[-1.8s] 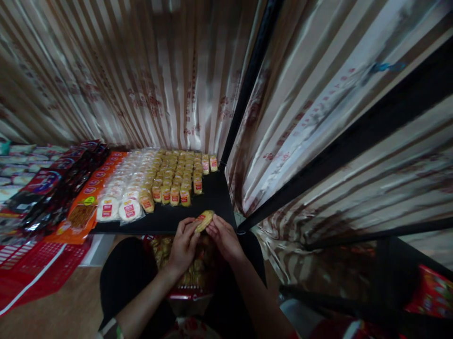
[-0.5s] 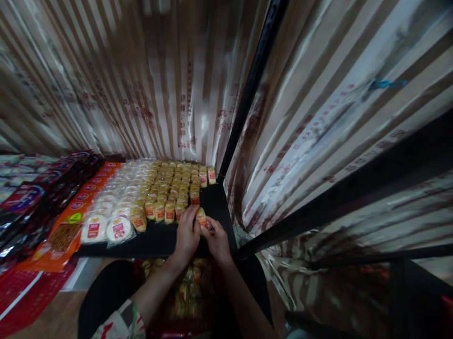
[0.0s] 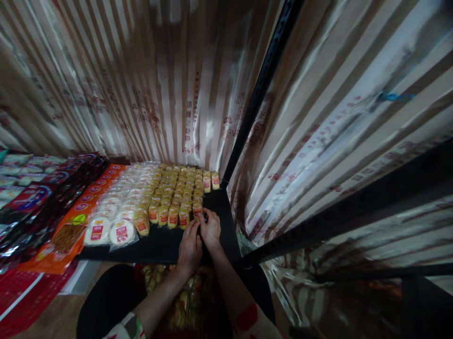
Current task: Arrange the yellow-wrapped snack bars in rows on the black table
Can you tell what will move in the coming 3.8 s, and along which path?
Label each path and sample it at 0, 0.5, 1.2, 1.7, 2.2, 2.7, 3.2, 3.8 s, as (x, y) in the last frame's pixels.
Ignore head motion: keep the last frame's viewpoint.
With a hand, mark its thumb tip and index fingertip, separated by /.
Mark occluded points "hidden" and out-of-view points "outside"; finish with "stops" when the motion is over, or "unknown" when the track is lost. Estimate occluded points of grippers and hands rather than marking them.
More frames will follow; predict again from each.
yellow-wrapped snack bar: hidden hidden hidden hidden hidden hidden (182, 296) (197, 274)
left hand: (196, 237)/(200, 222) (196, 239)/(198, 219) (195, 241)/(198, 222) (196, 277)/(204, 276) unknown
right hand: (201, 214)/(201, 210) (198, 215)/(200, 207) (199, 217)/(199, 207) (200, 268)/(197, 263) unknown

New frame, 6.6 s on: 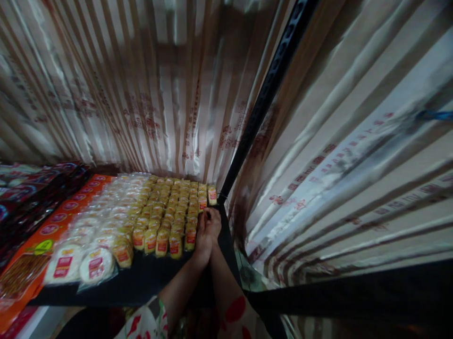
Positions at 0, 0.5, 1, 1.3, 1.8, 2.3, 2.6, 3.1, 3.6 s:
yellow-wrapped snack bar: hidden hidden hidden hidden hidden hidden hidden (169, 324) (184, 310)

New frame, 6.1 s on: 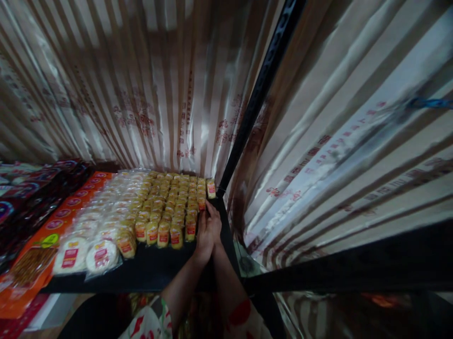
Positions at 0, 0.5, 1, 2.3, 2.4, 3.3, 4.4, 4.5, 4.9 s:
yellow-wrapped snack bar: hidden hidden hidden hidden hidden (166, 321) (207, 234) (208, 229) (206, 214)

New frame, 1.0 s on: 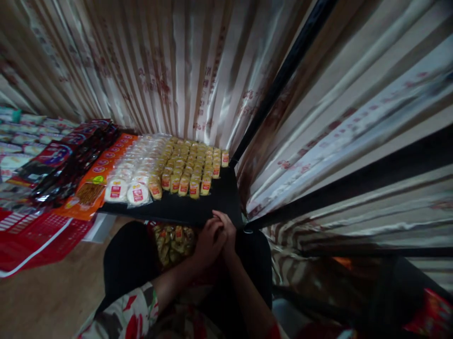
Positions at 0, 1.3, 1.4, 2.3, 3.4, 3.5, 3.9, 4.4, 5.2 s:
yellow-wrapped snack bar: hidden hidden hidden (185, 243) (224, 188) (224, 186) (222, 176) (218, 174) (216, 174)
left hand: (224, 230)/(228, 225) (179, 236)/(180, 233) (180, 237)/(181, 233) (183, 245)/(182, 237) (221, 204)/(222, 192) (222, 202)/(223, 191) (223, 189)/(219, 181) (220, 186)/(216, 180) (222, 187)/(220, 181)

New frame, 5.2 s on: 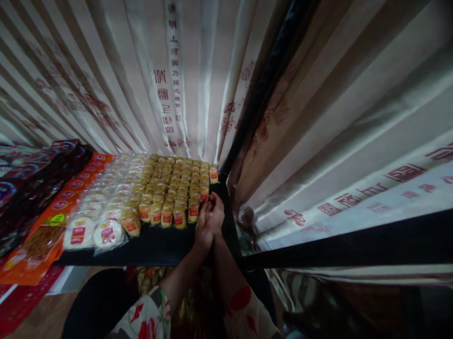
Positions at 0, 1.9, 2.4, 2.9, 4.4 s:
yellow-wrapped snack bar: hidden hidden hidden (172, 295) (212, 225)
left hand: (211, 213)/(209, 203) (181, 332)/(181, 312) unknown

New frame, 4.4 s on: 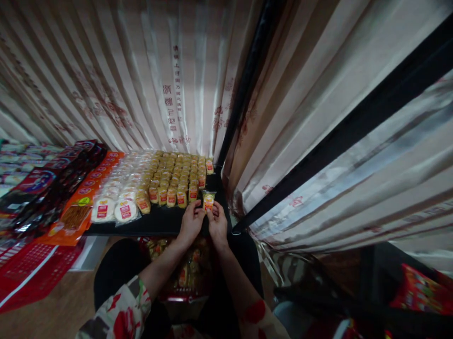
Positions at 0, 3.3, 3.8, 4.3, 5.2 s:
yellow-wrapped snack bar: (208, 202) (210, 167) stops
left hand: (203, 209)/(202, 201) (222, 188)/(222, 177) (218, 191)/(223, 180) (202, 240)/(212, 235) (187, 282)/(192, 280)

